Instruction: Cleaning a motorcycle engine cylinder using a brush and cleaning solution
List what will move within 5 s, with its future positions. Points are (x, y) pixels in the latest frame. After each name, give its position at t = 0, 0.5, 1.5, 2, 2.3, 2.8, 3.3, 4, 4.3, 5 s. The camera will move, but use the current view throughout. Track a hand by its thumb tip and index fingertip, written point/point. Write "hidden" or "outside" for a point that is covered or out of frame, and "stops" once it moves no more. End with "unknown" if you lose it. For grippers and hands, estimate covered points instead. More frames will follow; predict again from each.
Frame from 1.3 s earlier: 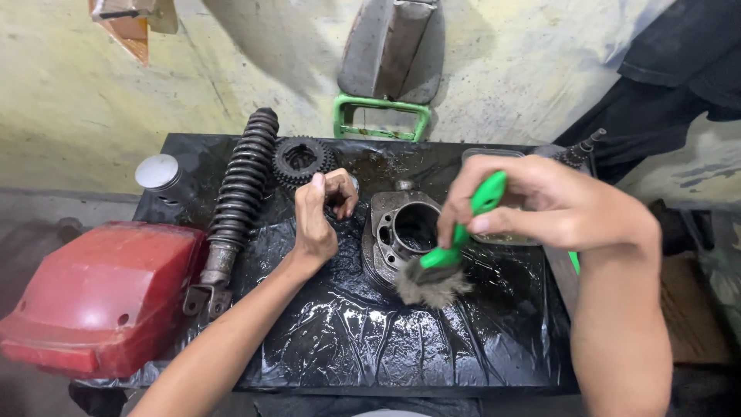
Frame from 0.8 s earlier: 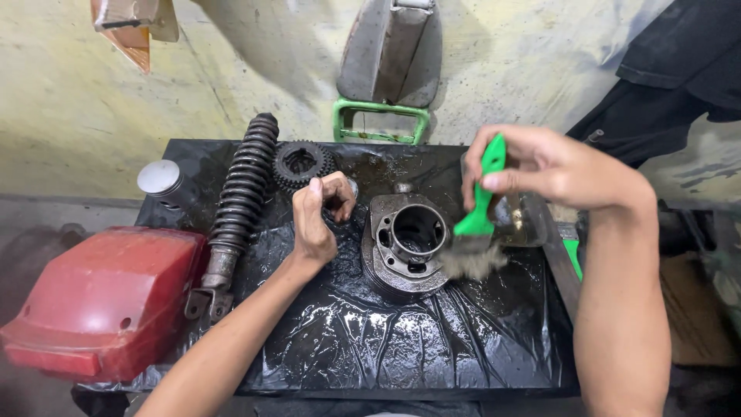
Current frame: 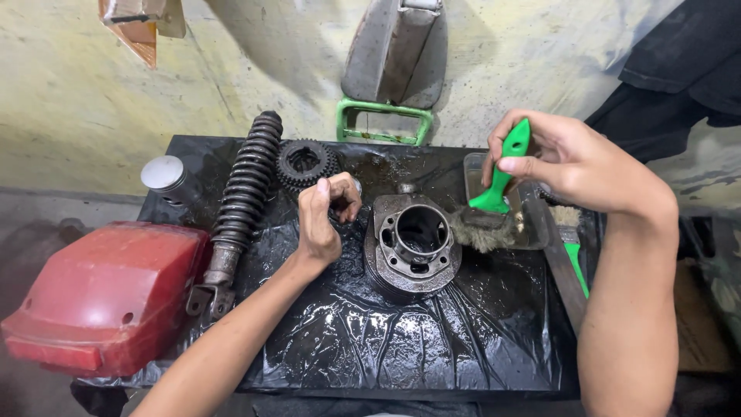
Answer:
green-handled cleaning brush: (494, 195) (489, 214) (489, 223) (495, 196) (492, 185) (502, 157) (536, 224) (478, 352) (470, 342) (455, 336)
left hand: (323, 182)/(353, 218) (320, 172)/(350, 208) (319, 172)/(349, 207) (318, 174)/(350, 210) (319, 174)/(350, 210) (320, 177)/(351, 211) (319, 184)/(352, 209) (324, 183)/(355, 216) (325, 186)/(356, 213) (357, 199)/(374, 196)
right hand: (500, 170)/(493, 167) (499, 184)/(493, 185) (497, 190)/(488, 188) (499, 175)/(494, 172) (501, 167)/(495, 164) (517, 136)/(539, 120) (570, 272)/(555, 221) (513, 383)/(498, 343) (504, 379)/(489, 338) (478, 364)/(472, 327)

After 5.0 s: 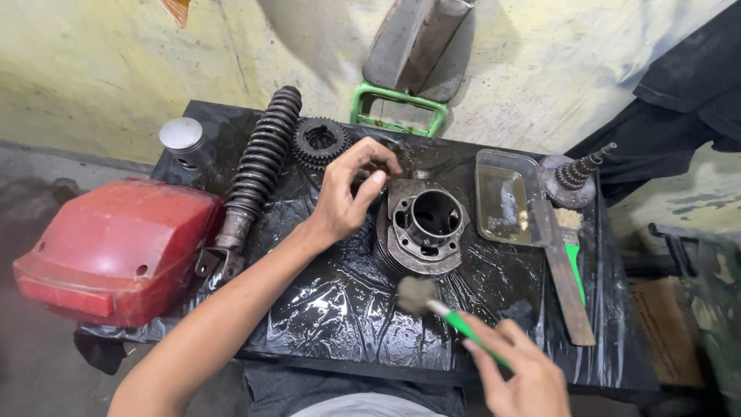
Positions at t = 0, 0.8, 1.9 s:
green-handled cleaning brush: (454, 320) (465, 318) (436, 313)
left hand: (382, 172)/(395, 173) (384, 181)/(402, 184) (386, 184)/(405, 187)
right hand: (474, 347)/(472, 312) (486, 344)/(483, 311) (455, 340)/(452, 309)

